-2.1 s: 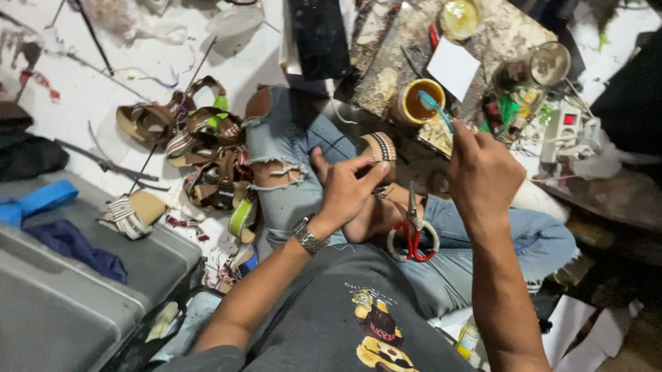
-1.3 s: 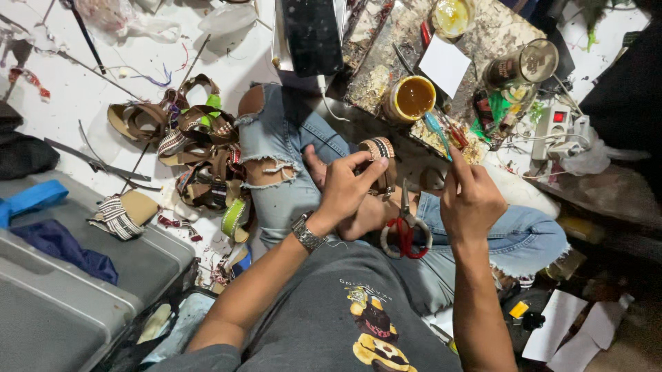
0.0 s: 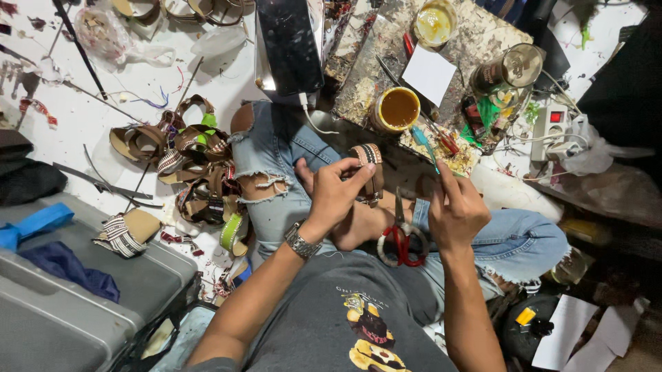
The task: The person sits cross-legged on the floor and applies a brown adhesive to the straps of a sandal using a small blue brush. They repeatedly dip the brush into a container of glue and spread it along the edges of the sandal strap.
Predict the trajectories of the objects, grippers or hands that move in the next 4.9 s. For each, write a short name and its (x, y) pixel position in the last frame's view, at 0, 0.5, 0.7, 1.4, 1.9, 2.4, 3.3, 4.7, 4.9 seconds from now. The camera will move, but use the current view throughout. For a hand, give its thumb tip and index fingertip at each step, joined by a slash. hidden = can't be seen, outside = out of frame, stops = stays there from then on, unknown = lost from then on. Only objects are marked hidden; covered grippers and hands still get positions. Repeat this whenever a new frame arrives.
small blue glue brush: (429, 151) (418, 189) (414, 190) (417, 196) (411, 192) (413, 203) (411, 199) (424, 196) (419, 197)
brown sandal strap with zipper and woven band: (368, 168) (380, 179) (382, 181) (378, 183) (376, 179) (372, 178) (372, 180) (366, 178) (373, 179)
left hand: (376, 166)/(369, 167) (380, 169)/(378, 171) (381, 171)/(382, 173) (380, 170)/(381, 175) (375, 166)/(378, 170) (370, 167)/(372, 171) (371, 168)/(372, 173) (363, 164)/(365, 167) (378, 168)/(377, 164)
right hand: (442, 178)/(438, 164) (423, 204)/(421, 187) (423, 208)/(423, 193) (427, 211)/(425, 198) (422, 208)/(420, 194) (425, 217)/(423, 203) (425, 213)/(422, 201) (442, 211)/(428, 200) (405, 214)/(398, 196)

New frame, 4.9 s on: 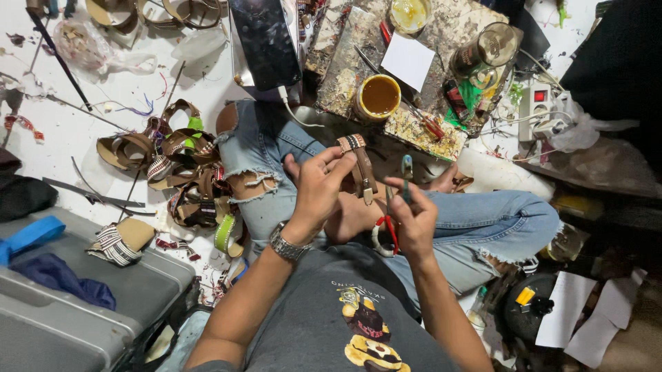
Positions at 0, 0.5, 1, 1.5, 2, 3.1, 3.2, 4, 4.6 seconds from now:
small blue glue brush: (407, 181) (410, 148) (407, 110) (402, 107) (414, 131) (414, 217) (421, 221) (419, 246) (417, 244)
brown sandal strap with zipper and woven band: (358, 164) (353, 161) (346, 160) (347, 160) (350, 160) (361, 211) (363, 217) (375, 237) (372, 236)
left hand: (361, 153)/(361, 149) (352, 159)/(355, 159) (349, 155)/(351, 160) (347, 157)/(350, 162) (351, 154)/(351, 160) (362, 206)/(360, 200) (362, 215)/(360, 208) (376, 233)/(373, 219) (374, 232)/(371, 218)
right hand: (393, 199)/(386, 182) (416, 175)/(402, 160) (421, 131)/(416, 120) (418, 126)/(411, 115) (427, 156)/(424, 143) (420, 234)/(421, 220) (425, 242)/(426, 227) (424, 259)/(425, 248) (422, 256)/(423, 246)

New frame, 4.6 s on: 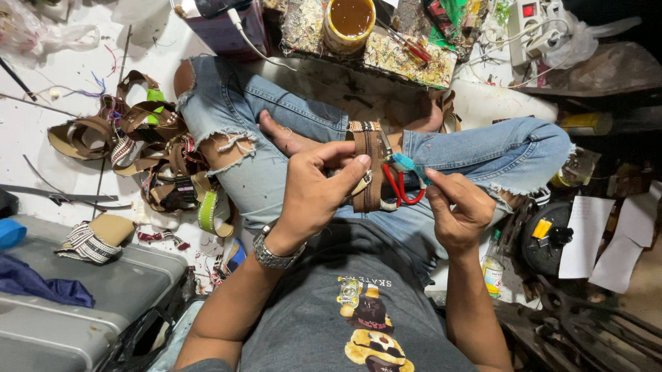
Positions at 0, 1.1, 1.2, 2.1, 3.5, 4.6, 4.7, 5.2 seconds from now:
small blue glue brush: (418, 172) (415, 175) (412, 173) (404, 178) (403, 173) (399, 181) (401, 177) (401, 175)
brown sandal strap with zipper and woven band: (365, 165) (360, 164) (360, 165) (354, 162) stops
left hand: (366, 159)/(360, 147) (361, 157)/(353, 147) (360, 159)/(355, 147) (356, 156)/(350, 145) (360, 156)/(353, 144) (351, 151)/(349, 137) stops
right hand: (426, 183)/(425, 171) (425, 183)/(422, 172) (421, 182)/(419, 171) (417, 186)/(416, 176) (421, 182)/(416, 174) (416, 190)/(411, 179) (418, 187)/(414, 178) (419, 185)/(415, 176)

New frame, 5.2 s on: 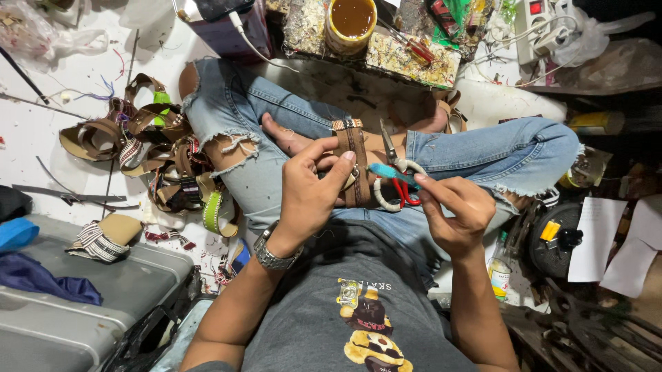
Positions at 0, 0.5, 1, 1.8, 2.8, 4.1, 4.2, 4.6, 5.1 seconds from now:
small blue glue brush: (401, 177) (407, 189) (403, 166) (391, 46) (387, 47) (405, 161) (400, 165) (397, 156) (401, 163)
brown sandal strap with zipper and woven band: (353, 160) (347, 158) (362, 146) (323, 141) (318, 139) (342, 147) (345, 149) (351, 154) (349, 154)
left hand: (349, 154)/(346, 142) (345, 151)/(341, 135) (372, 166)/(365, 137) (325, 141)/(323, 145) (319, 140)/(320, 136) (341, 139)/(338, 140) (344, 143)/(341, 140) (354, 151)/(350, 146) (351, 149)/(350, 145)
right hand: (419, 187)/(415, 177) (424, 195)/(419, 186) (377, 178)/(381, 169) (405, 70)/(401, 55) (409, 68)/(402, 58) (418, 176)/(414, 163) (415, 181)/(410, 167) (413, 172)/(408, 159) (422, 174)/(416, 165)

